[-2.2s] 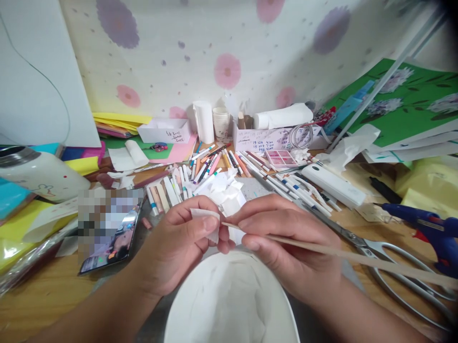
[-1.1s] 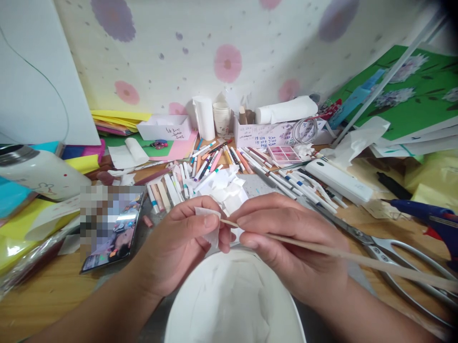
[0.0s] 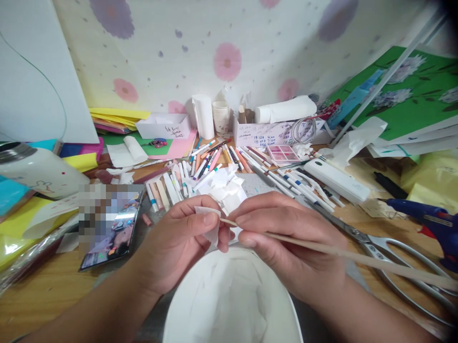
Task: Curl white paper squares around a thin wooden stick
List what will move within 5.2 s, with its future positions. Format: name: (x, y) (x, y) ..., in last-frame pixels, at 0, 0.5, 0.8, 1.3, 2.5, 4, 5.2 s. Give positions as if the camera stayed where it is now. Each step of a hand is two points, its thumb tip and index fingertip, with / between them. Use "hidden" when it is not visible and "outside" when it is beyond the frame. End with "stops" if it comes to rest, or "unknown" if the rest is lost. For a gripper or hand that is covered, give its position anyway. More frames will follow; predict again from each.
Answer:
thin wooden stick: (340, 252) (345, 255) (346, 254) (349, 255) (347, 256) (351, 255) (351, 256)
left hand: (224, 218)/(218, 234) (223, 220)/(217, 233) (224, 217)/(217, 233) (224, 218)/(218, 232) (225, 221)/(219, 230) (224, 216)/(220, 227) (227, 215)/(224, 221)

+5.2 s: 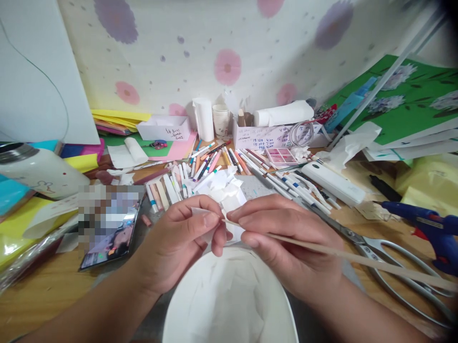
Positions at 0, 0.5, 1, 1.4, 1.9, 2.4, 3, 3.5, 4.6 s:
thin wooden stick: (340, 253) (336, 256) (335, 256) (329, 242) (324, 237) (327, 237) (330, 242) (333, 246) (336, 246)
white paper square: (209, 223) (209, 225) (208, 226) (208, 231) (208, 236) (208, 235) (208, 238) (209, 238) (211, 235)
left hand: (227, 216)/(223, 222) (225, 219)/(224, 228) (228, 219)/(226, 228) (231, 229)/(226, 233) (229, 236)/(223, 242) (229, 237)/(223, 242) (226, 237)/(222, 242) (228, 239)/(221, 241) (228, 223)/(225, 241)
right hand: (242, 236)/(233, 239) (240, 239)/(234, 242) (240, 240)/(234, 245) (240, 241)/(236, 242) (241, 247)/(237, 245) (240, 250)/(233, 250) (243, 253)/(241, 262) (243, 254)/(237, 263) (243, 249)/(239, 250)

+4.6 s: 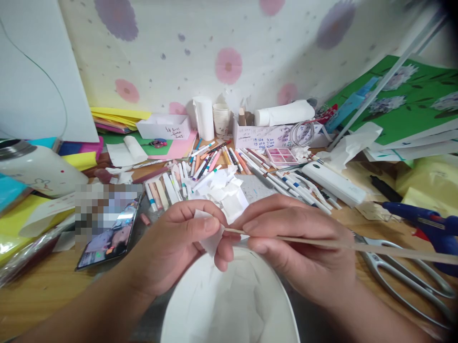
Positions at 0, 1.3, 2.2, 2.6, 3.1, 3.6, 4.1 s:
thin wooden stick: (341, 245) (338, 230) stops
white paper square: (211, 233) (219, 226) (220, 237) (220, 238) (220, 239) stops
left hand: (228, 221)/(225, 239) (214, 212)/(221, 221) (227, 226)/(218, 248) (228, 231)/(218, 251) (229, 235)/(218, 254) stops
right hand: (244, 248)/(240, 248) (241, 234)/(239, 239) (246, 239)/(244, 240) (246, 242)/(245, 240) stops

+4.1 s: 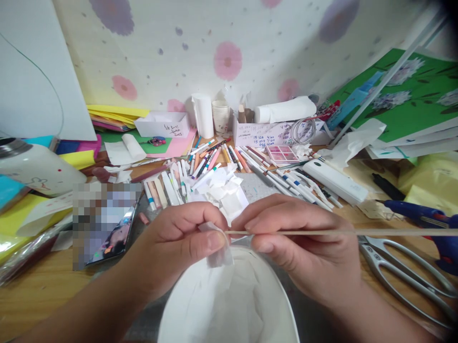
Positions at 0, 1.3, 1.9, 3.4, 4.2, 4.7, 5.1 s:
thin wooden stick: (342, 232) (335, 218) (302, 221) (261, 191) (329, 219) (341, 217) (346, 230)
white paper square: (218, 243) (216, 221) (225, 210) (210, 208) (196, 229) (203, 228) (202, 232)
left hand: (228, 233)/(218, 257) (227, 217)/(221, 218) (223, 215)/(216, 222) (218, 207)/(215, 219) (210, 228)/(208, 244) (215, 232)/(213, 250) (217, 230)/(212, 257)
right hand: (244, 247)/(242, 246) (248, 223)/(251, 225) (243, 235)/(240, 223) (224, 208)/(231, 215) (249, 232)/(252, 228) (244, 240)/(243, 239) (241, 242)/(236, 240)

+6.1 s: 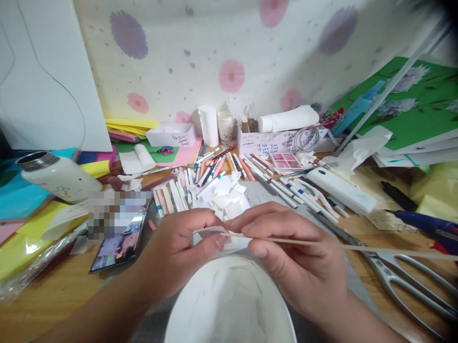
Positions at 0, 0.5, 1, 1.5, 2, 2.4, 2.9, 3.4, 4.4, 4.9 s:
thin wooden stick: (340, 247) (338, 253) (340, 261) (336, 259) (342, 235) (325, 193) (251, 198) (255, 191) (274, 185) (268, 201)
white paper square: (218, 239) (216, 240) (218, 247) (217, 247) (217, 238) (207, 314) hidden hidden hidden hidden
white paper square: hidden hidden hidden hidden hidden (233, 221) (234, 211) (232, 211) (235, 203) (226, 214)
left hand: (227, 235)/(222, 249) (227, 233)/(220, 251) (218, 235)/(218, 246) (218, 236)/(217, 248) (226, 233)/(224, 224) (229, 272)/(232, 267) (212, 213)/(217, 217) (228, 219)/(230, 205) (224, 217)/(225, 196) (222, 219)/(226, 219)
right hand: (242, 247)/(239, 246) (244, 244)/(237, 246) (250, 255)/(240, 251) (245, 258)/(233, 259) (259, 234)/(251, 230) (277, 191)/(268, 199) (242, 205)/(244, 201) (232, 205)/(237, 210) (240, 205)/(250, 210) (224, 225)/(238, 223)

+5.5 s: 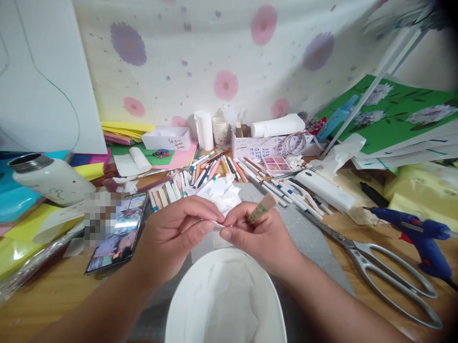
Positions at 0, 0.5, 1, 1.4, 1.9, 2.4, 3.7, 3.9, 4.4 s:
thin wooden stick: (259, 212) (309, 214) (312, 237) (311, 240) (312, 238) (316, 234) (276, 205) (285, 208) (304, 234)
left hand: (211, 219)/(216, 225) (216, 221)/(215, 224) (216, 224)/(218, 230) (216, 225)/(217, 231) (216, 227)/(211, 229) (218, 237)/(211, 249) (219, 221)/(218, 213) (219, 217)/(217, 224) (214, 216)/(211, 227)
right hand: (217, 232)/(228, 233) (268, 217)/(251, 221) (234, 243)/(240, 246) (233, 241)/(234, 246) (230, 241)/(234, 245) (235, 230)/(237, 233) (240, 211)/(248, 212) (240, 217)/(247, 215) (232, 233)/(235, 232)

